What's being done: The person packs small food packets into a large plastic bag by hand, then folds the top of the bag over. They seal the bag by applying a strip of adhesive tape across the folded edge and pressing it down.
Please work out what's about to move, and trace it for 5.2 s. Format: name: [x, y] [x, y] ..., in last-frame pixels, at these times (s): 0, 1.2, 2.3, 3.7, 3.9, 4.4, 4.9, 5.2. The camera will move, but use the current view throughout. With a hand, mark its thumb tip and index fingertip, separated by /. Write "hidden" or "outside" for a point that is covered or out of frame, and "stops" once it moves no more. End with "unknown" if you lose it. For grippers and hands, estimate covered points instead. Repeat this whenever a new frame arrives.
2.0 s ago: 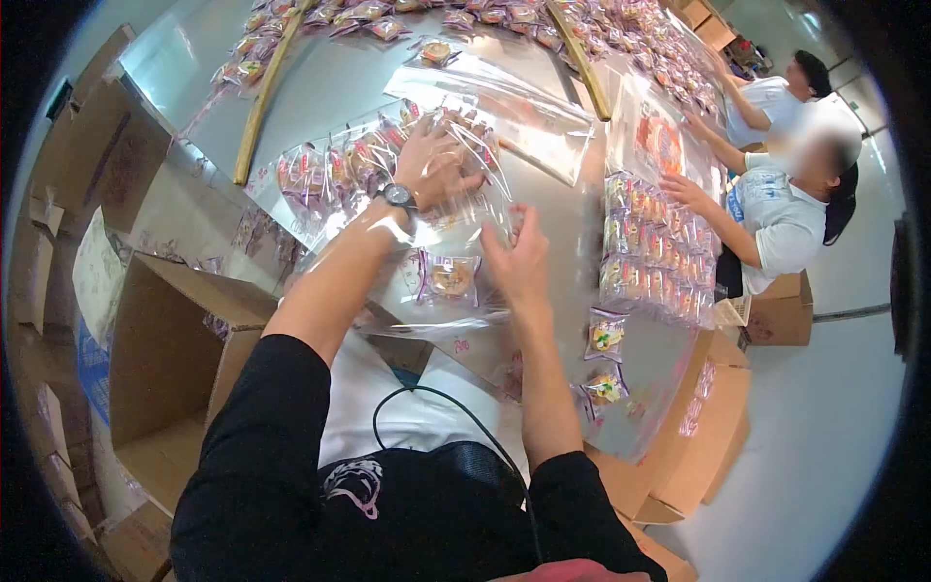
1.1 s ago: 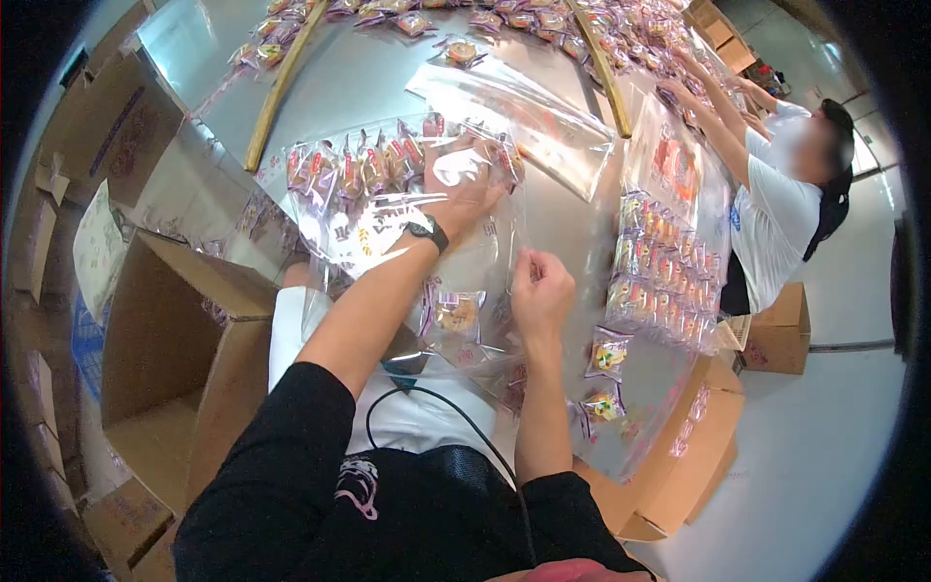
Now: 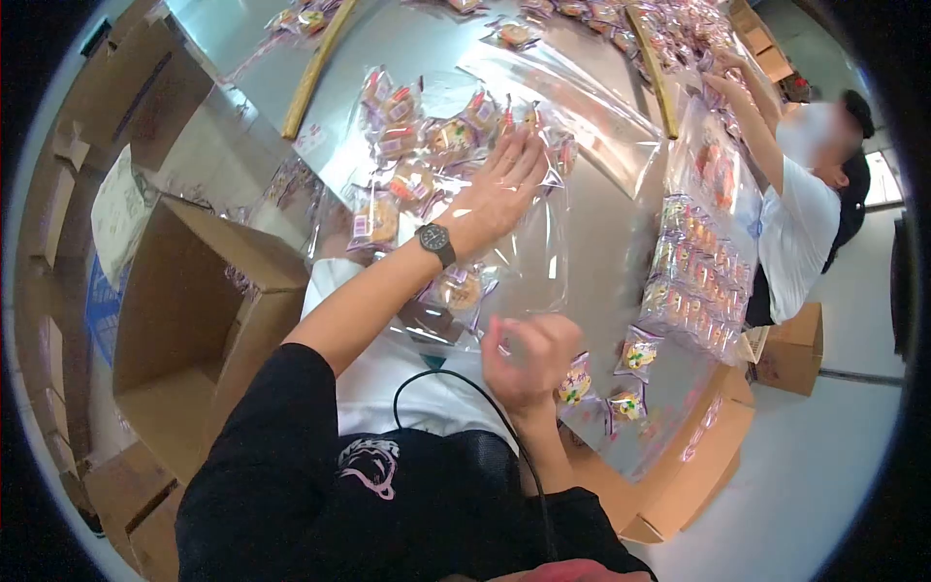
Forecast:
large clear plastic bag: [451, 218] [439, 214] [444, 187] [467, 188] [467, 185] [462, 184] [466, 183] [474, 189]
row of purple-edged snack packets: [454, 138] [439, 147] [441, 127] [484, 111] [483, 107] [479, 101] [485, 100] [489, 103]
purple-edged snack packet: [460, 291] [489, 241] [492, 231] stops
purple-edged snack packet: [375, 220] [357, 253] hidden hidden [438, 179] [439, 179] [445, 172] [441, 161]
left hand: [523, 193]/[547, 151] [403, 247]/[365, 206] [399, 149]/[370, 123] [457, 116]/[446, 114] [448, 136]/[441, 121] [462, 128]/[456, 100] [447, 133]/[434, 120] [458, 180]/[430, 140]
right hand: [489, 327]/[515, 297] [470, 271]/[500, 222] [425, 152]/[454, 123] [472, 153]/[481, 116] [470, 160]/[470, 117] [483, 129]/[491, 104] [482, 107]/[504, 105] [479, 115]/[502, 98]

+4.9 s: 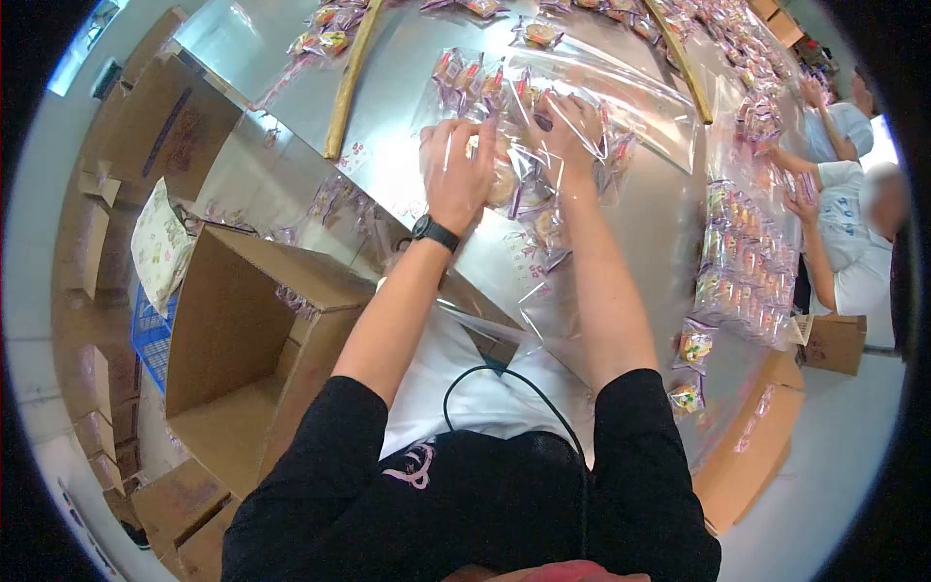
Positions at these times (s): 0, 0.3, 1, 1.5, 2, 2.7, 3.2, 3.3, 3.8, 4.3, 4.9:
large clear plastic bag: [516, 189] [525, 195] [523, 196] [527, 197] [534, 195] [525, 201] [532, 201] [534, 198] [534, 196] [544, 192] [547, 189]
row of purple-edged snack packets: [527, 105] [530, 107] [535, 114] [535, 109] [552, 107] [541, 110] [542, 98] [544, 95] [551, 92] stops
purple-edged snack packet: [500, 182] [493, 170] [512, 157] hidden hidden hidden hidden hidden hidden hidden hidden
left hand: [493, 141]/[478, 129] [509, 187]/[475, 149] [464, 134]/[469, 115] [524, 143]/[504, 107] [518, 127]/[520, 101] [516, 120]/[534, 83] [521, 104]/[532, 73] [522, 107]/[534, 79] [545, 126]/[562, 86] [543, 99]/[552, 78] [559, 118]/[549, 84]
right hand: [523, 111]/[543, 107] [521, 120]/[540, 100] [525, 107]/[535, 85] [520, 130]/[525, 89] [527, 124]/[550, 84] [545, 118]/[551, 84] [539, 125]/[562, 86] [538, 129]/[565, 86] [565, 123]/[567, 88] [571, 121]/[574, 101] [570, 114]/[582, 95]

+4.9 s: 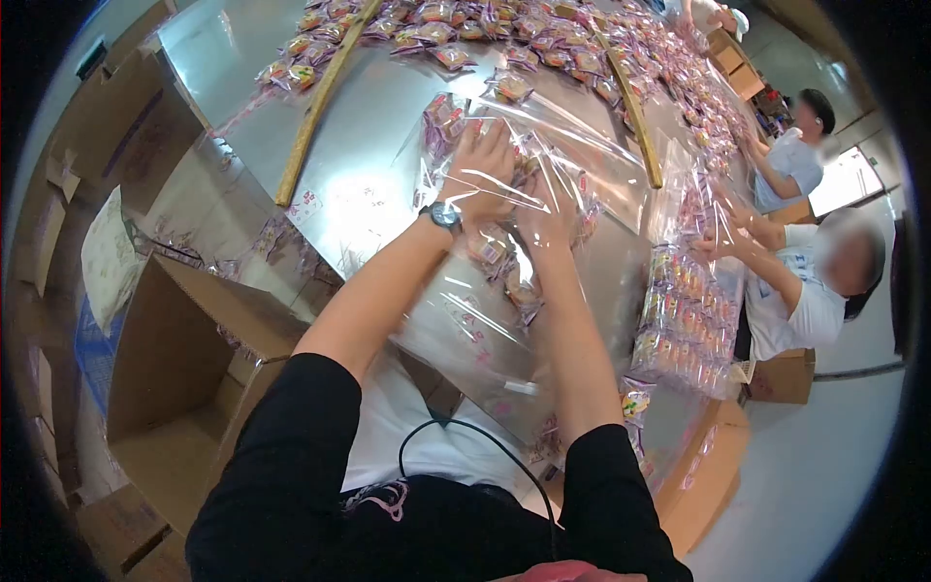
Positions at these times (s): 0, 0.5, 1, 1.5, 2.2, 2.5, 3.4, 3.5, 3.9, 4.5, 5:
large clear plastic bag: [492, 255] [490, 255] [496, 257] [492, 258] [475, 284] [492, 276] [481, 282] [479, 281] [488, 301] [486, 299] [477, 283]
row of purple-edged snack packets: [512, 160] [518, 165] [521, 170] [510, 175] [494, 204] [495, 198] [493, 199] [495, 195] [498, 205] [487, 199] [485, 203]
purple-edged snack packet: [525, 291] [525, 291] [525, 291] [525, 291] [525, 291] [525, 291] [525, 291] [525, 291] [542, 311] [528, 304] [528, 304]
left hand: [510, 184]/[505, 149] [527, 193]/[539, 165] [532, 183]/[544, 154] [518, 198]/[528, 158] [556, 281]/[570, 245] [574, 252]/[585, 221] [570, 251]/[583, 217] [538, 256]/[558, 229] [446, 229]/[460, 189] [441, 200]/[438, 167] [449, 216]/[433, 181]
right hand: [522, 181]/[537, 162] [547, 214]/[552, 180] [557, 189]/[572, 167] [516, 260]/[553, 236] [565, 352]/[598, 337] [596, 332]/[603, 315] [607, 335]/[647, 321] [594, 368]/[642, 354] [484, 356]/[510, 310] [480, 313]/[497, 277] [462, 284]/[491, 258]

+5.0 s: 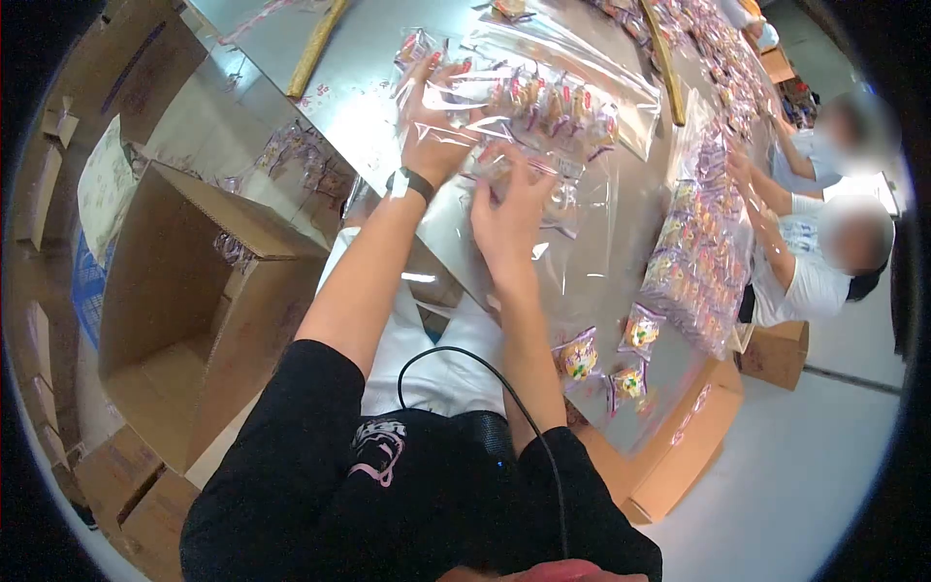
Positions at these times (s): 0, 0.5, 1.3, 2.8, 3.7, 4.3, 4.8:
large clear plastic bag: [498, 175] [497, 173] [495, 176] [504, 170] [496, 170] [493, 162] [493, 153]
row of purple-edged snack packets: [512, 96] [507, 91] [505, 91] [511, 76] [515, 75] [513, 69] [511, 65]
left hand: [473, 106]/[460, 68] [469, 101]/[460, 67] [467, 103]/[474, 80] [497, 83]/[483, 67] [490, 84]/[508, 55] [502, 91]/[516, 52] [493, 70]/[503, 53]
right hand: [481, 175]/[514, 151] [489, 150]/[542, 132] [490, 115]/[518, 86] [520, 121]/[535, 70] [521, 115]/[530, 91] [506, 107]/[526, 68] [521, 93]/[535, 63]

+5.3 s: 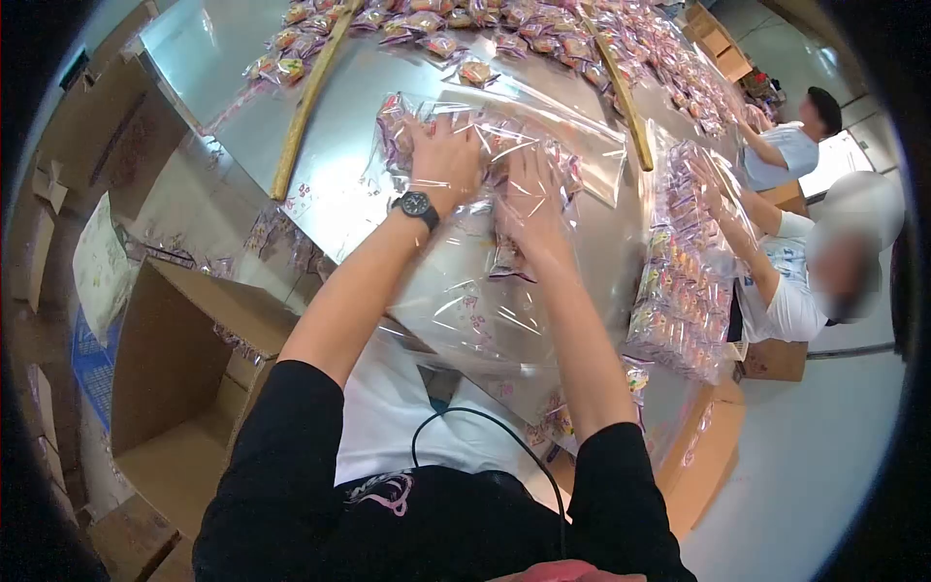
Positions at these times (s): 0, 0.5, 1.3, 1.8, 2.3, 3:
left hand: [470, 154]/[467, 129] [481, 168]/[487, 134] [420, 162]/[420, 122] [406, 158]/[372, 136] [421, 167]/[398, 127] [429, 173]/[405, 124]
right hand: [501, 191]/[511, 144] [505, 185]/[525, 148] [456, 167]/[449, 129] [421, 163]/[449, 124] [433, 151]/[449, 112] [447, 134]/[463, 105]

